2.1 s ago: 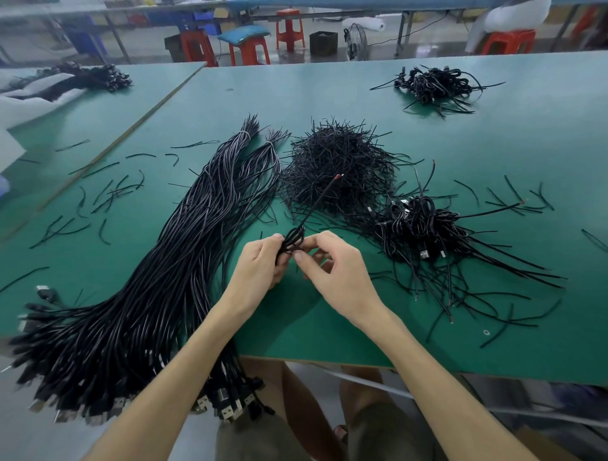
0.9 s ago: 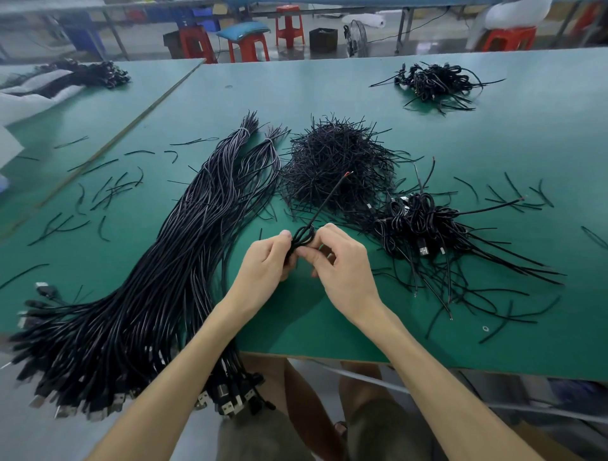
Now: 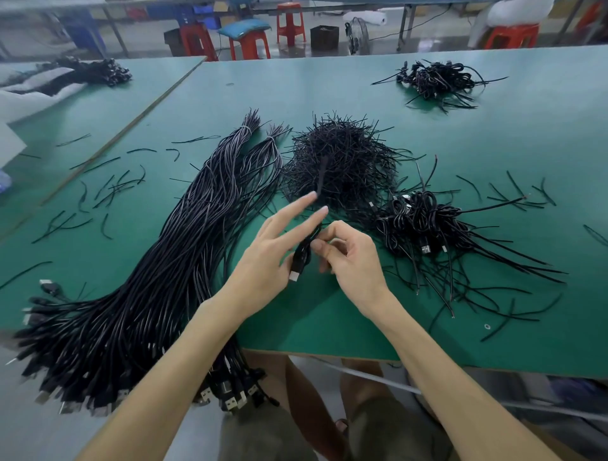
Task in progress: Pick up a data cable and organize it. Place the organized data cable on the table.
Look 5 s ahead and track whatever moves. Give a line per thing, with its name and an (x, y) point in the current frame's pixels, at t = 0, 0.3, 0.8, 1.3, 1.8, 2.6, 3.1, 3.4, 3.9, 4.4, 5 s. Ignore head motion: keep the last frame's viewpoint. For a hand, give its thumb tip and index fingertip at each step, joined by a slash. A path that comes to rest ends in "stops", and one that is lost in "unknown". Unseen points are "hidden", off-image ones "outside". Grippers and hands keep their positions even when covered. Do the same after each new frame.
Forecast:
black USB data cable: (304, 249) (308, 233) (296, 243) (308, 228) (290, 278) (289, 262) (291, 242) (299, 236) (420, 184) (426, 191) hidden
left hand: (283, 256)/(326, 207) (311, 241)/(309, 215) (302, 208)/(304, 235) (314, 243)/(324, 217) (308, 249)/(291, 270) (296, 273)/(307, 245) (290, 229)/(275, 245) (302, 217)/(296, 239) (246, 232)/(237, 229) (219, 240)/(214, 241) (318, 254)/(316, 275)
right hand: (315, 243)/(319, 249) (314, 238)/(325, 247) (327, 235)/(322, 241) (329, 236)/(332, 249) (334, 257)/(319, 273) (317, 247)/(320, 267) (330, 233)/(322, 251) (318, 230)/(319, 214) (423, 192)/(426, 183) (428, 203)/(446, 184) (353, 263)/(319, 249)

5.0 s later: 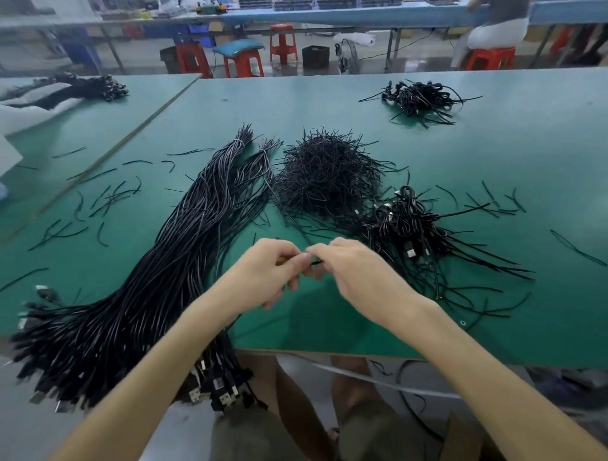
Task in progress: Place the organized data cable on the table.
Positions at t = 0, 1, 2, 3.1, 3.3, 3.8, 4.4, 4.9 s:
black USB data cable: (312, 263) (296, 258) (316, 276) (291, 277) (274, 259) (266, 264) (286, 284) (283, 284)
left hand: (306, 257)/(304, 276) (279, 230)/(303, 237) (308, 275)/(299, 318) (294, 257)/(324, 259) (271, 238)/(313, 237) (259, 234)/(279, 244) (292, 274)/(307, 297) (286, 275)/(300, 293)
right hand: (339, 265)/(308, 252) (307, 264)/(306, 286) (325, 222)/(358, 265) (301, 241)/(311, 282) (290, 266)/(289, 291) (271, 280)/(275, 252) (276, 306)/(272, 277) (279, 307)/(273, 275)

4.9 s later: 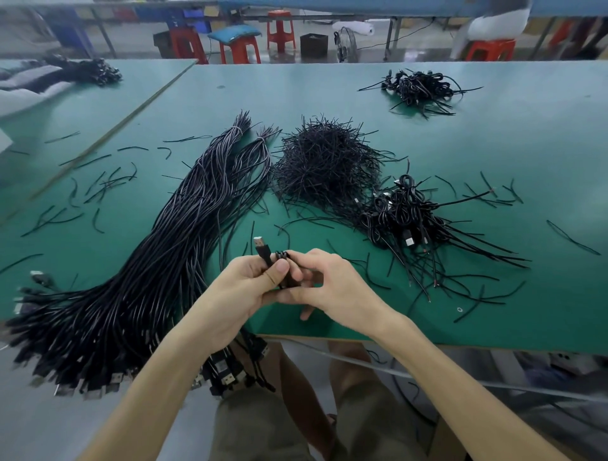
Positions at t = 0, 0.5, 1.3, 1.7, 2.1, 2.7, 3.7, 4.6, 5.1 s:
black USB data cable: (284, 269) (295, 270) (280, 247) (284, 245) (285, 243) (284, 243) (283, 243) (298, 249) (295, 248)
left hand: (286, 260)/(300, 279) (295, 275)/(306, 279) (303, 246)/(293, 245) (303, 246)/(300, 246) (300, 243)/(299, 241) (296, 235)/(294, 242) (287, 231)/(286, 243) (298, 234)/(297, 267) (292, 235)/(286, 261)
right hand: (279, 292)/(274, 261) (294, 299)/(279, 268) (322, 260)/(302, 245) (334, 272)/(307, 234) (330, 268)/(303, 227) (327, 270)/(304, 242) (300, 251)/(301, 246) (320, 257)/(305, 238) (289, 251)/(303, 244)

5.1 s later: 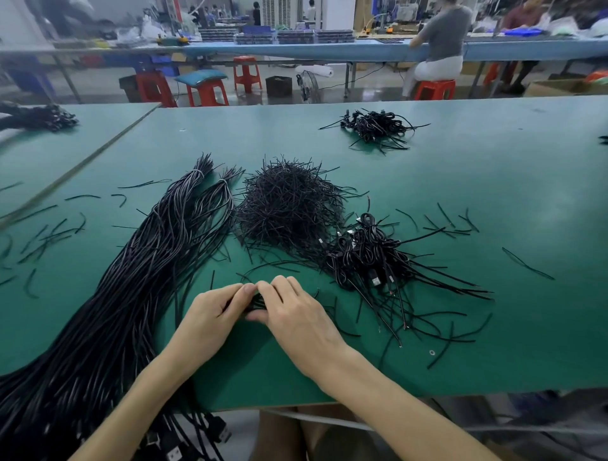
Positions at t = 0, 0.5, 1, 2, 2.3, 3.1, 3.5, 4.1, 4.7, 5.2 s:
black USB data cable: (257, 301) (265, 300) (231, 270) (229, 269) (228, 269) (239, 274) (241, 278) (244, 293) stops
black twist tie: hidden hidden hidden hidden hidden (251, 291) (241, 293) (236, 298) (239, 295) hidden
left hand: (251, 289)/(247, 317) (256, 292)/(252, 322) (218, 264)/(223, 298) (218, 263)/(225, 296) (216, 264)/(223, 297) (230, 268)/(230, 302) (229, 269)/(229, 307) (239, 279)/(232, 321) (236, 277)/(260, 291) (234, 278)/(224, 320)
right hand: (250, 306)/(265, 296) (265, 304)/(263, 292) (282, 274)/(292, 249) (276, 255)/(277, 259) (281, 257)/(284, 263) (252, 273)/(247, 289) (244, 292)/(248, 298) (227, 306)/(239, 254) (227, 306)/(237, 286) (241, 305)/(241, 304)

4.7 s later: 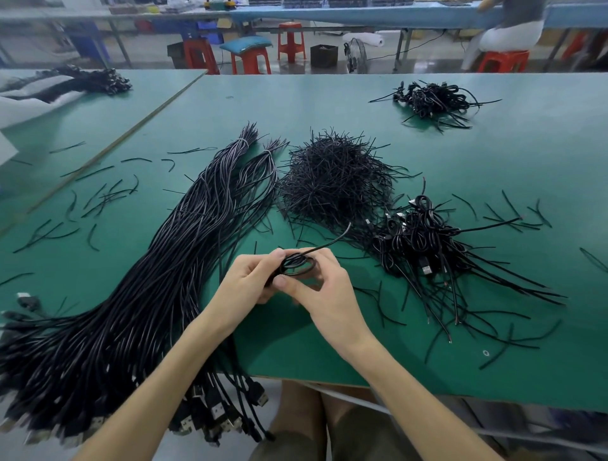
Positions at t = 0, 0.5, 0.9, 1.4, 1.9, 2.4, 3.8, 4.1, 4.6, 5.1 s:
black USB data cable: (288, 264) (287, 264) (287, 265) (289, 262) (291, 258) (299, 257) (284, 264) (289, 262) (291, 261) (290, 257)
left hand: (281, 249)/(303, 264) (278, 249)/(266, 289) (276, 248)/(268, 290) (284, 246)/(290, 265) (294, 261)/(302, 245) (291, 264)/(292, 253) (279, 269)/(285, 270) (274, 262)/(288, 266) (287, 261)/(293, 246) (286, 270)/(292, 245)
right hand: (271, 276)/(281, 257) (283, 277)/(283, 275) (286, 272)/(287, 278) (292, 269)/(294, 283) (304, 264)/(305, 278) (303, 264)/(304, 277) (291, 271)/(292, 280) (296, 268)/(297, 278) stops

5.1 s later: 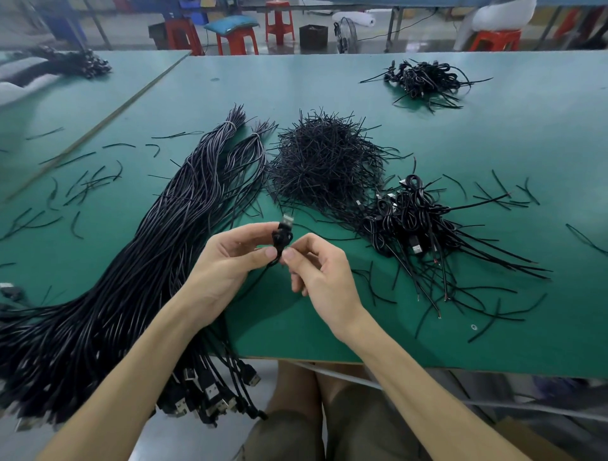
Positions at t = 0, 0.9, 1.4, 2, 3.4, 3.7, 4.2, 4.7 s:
black USB data cable: (281, 240) (275, 250) (278, 255) (281, 254) (279, 246) (275, 253) (287, 223) (373, 184)
left hand: (278, 253)/(283, 228) (264, 225)/(272, 242) (284, 248)/(283, 245) (275, 251)/(285, 245) (278, 261)/(291, 241) (270, 274)/(277, 275) (280, 238)/(281, 231) (242, 223)/(249, 217)
right hand: (287, 252)/(289, 263) (291, 252)/(290, 266) (289, 251)/(294, 265) (287, 255)/(290, 269) (284, 256)/(280, 258) (289, 262)/(295, 273) (290, 232)/(291, 243) (374, 174)/(372, 182)

